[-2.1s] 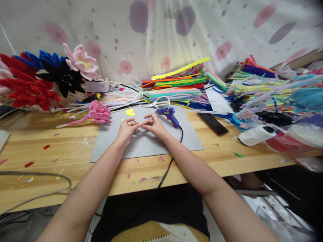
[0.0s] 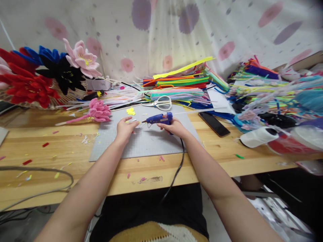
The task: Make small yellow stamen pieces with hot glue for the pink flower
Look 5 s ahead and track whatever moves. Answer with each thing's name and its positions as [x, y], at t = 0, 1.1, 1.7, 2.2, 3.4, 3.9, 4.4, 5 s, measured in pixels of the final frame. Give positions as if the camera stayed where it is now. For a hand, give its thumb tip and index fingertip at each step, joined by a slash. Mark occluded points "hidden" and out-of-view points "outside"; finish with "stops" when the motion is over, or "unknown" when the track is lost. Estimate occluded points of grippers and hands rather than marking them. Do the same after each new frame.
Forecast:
blue hot glue gun: [161, 119] [160, 119] [160, 118] [167, 114] [170, 114] stops
left hand: [141, 122]/[134, 117] [141, 122]/[134, 117] [142, 123]/[135, 117] [142, 122]/[133, 116] [137, 122]/[131, 118] [141, 120]/[133, 117] [132, 115]/[125, 113] [141, 120]/[129, 114]
right hand: [157, 124]/[161, 129] [155, 125]/[158, 127] [155, 124]/[159, 127] [162, 117]/[166, 123] [151, 128]/[155, 128] [141, 124]/[143, 126] stops

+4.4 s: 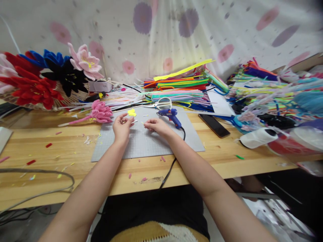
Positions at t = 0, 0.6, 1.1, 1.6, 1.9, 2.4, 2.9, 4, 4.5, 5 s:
left hand: [133, 116]/[127, 114] [142, 121]/[130, 116] [139, 119]/[129, 115] [139, 120]/[127, 114] [128, 116]/[116, 109] [141, 121]/[144, 105] [146, 120]/[147, 105] [137, 117]/[134, 106] [146, 121]/[137, 114] [142, 121]/[135, 113]
right hand: [144, 124]/[145, 126] [142, 125]/[143, 125] [143, 124]/[144, 125] [143, 127]/[144, 127] [153, 124]/[155, 127] [177, 132]/[183, 134] [179, 129]/[184, 130] [148, 120]/[151, 115] stops

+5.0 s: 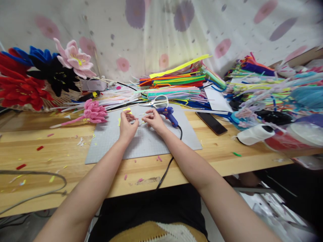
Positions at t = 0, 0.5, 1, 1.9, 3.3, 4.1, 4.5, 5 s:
thin white stamen with yellow tip: [142, 124] [142, 123] [140, 124] [138, 125] [124, 124] [125, 123] [126, 122] [122, 122]
left hand: [138, 120]/[130, 112] [141, 122]/[134, 112] [120, 110]/[117, 109] [118, 116]/[118, 116] [122, 121]/[121, 123] [118, 118]/[117, 125] [125, 124]/[125, 124] [124, 123]/[121, 127]
right hand: [142, 118]/[147, 113] [142, 119]/[146, 114] [142, 118]/[143, 115] [144, 116]/[145, 120] [128, 123]/[126, 123] [132, 118]/[130, 121] [129, 122]/[129, 116] [123, 122]/[125, 116]

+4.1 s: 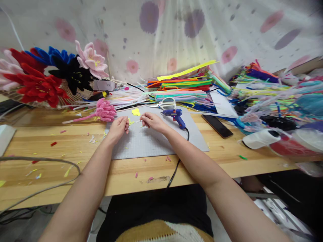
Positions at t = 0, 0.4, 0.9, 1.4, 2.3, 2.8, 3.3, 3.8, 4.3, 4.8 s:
thin white stamen with yellow tip: [135, 122] [136, 122] [134, 121] [133, 121] [131, 120] [131, 121] [132, 126] [132, 132] [132, 132] [136, 132]
left hand: [130, 117]/[128, 124] [137, 123]/[136, 124] [137, 122]/[132, 126] [135, 121]/[133, 124] [133, 119]/[131, 121] [134, 120]/[131, 122] [123, 117]/[120, 122] [119, 125]/[112, 124] [111, 121]/[109, 127] [133, 134]/[131, 134]
right hand: [142, 118]/[140, 121] [139, 121]/[139, 116] [135, 121]/[136, 115] [133, 119]/[141, 111] [132, 119]/[138, 111] [132, 121]/[137, 113] [137, 115]/[138, 109] [130, 119]/[131, 120] [137, 131]/[134, 126] [140, 131]/[137, 126]

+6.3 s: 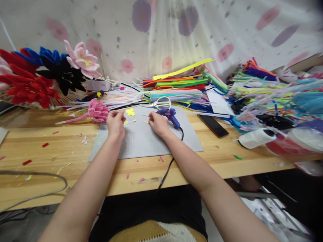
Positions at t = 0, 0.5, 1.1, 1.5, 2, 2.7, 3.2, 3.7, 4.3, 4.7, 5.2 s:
thin white stamen with yellow tip: [148, 122] [148, 123] hidden hidden hidden [135, 122] [132, 121] [131, 121] stops
left hand: [124, 110]/[120, 112] [114, 115]/[109, 113] [97, 112]/[92, 110] [66, 109]/[53, 105] [131, 123]/[129, 112] [130, 122]/[130, 114] [128, 119]/[128, 113] [121, 118]/[118, 113] [126, 121]/[124, 116] [127, 122]/[125, 117] [127, 122]/[125, 118]
right hand: [151, 121]/[148, 117] [151, 121]/[148, 118] [144, 120]/[141, 117] [138, 117]/[134, 114] [138, 120]/[134, 115] [142, 119]/[138, 111] [138, 120]/[134, 112] [138, 120]/[134, 113] [134, 120]/[133, 113] [133, 121]/[133, 114] [132, 123]/[131, 115]

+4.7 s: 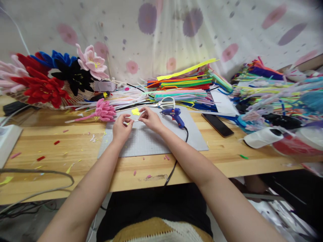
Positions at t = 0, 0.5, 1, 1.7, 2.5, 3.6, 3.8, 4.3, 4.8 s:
blue hot glue gun: [174, 114] [174, 114] [174, 114] [174, 114] [161, 118] [161, 118] [161, 118] [173, 111] [174, 113]
left hand: [133, 121]/[130, 116] [133, 121]/[131, 117] [135, 123]/[134, 119] [138, 123]/[135, 119] [139, 125]/[135, 120] [139, 125]/[136, 120] [140, 124]/[136, 120] [135, 120]/[128, 117] [125, 118]/[118, 116]
right hand: [139, 120]/[139, 113] [137, 122]/[137, 114] [139, 122]/[138, 116] [179, 121]/[183, 121] [158, 123]/[161, 127] [157, 124]/[159, 126] [158, 123]/[161, 126] [168, 115]/[171, 116] [178, 128]/[184, 127]

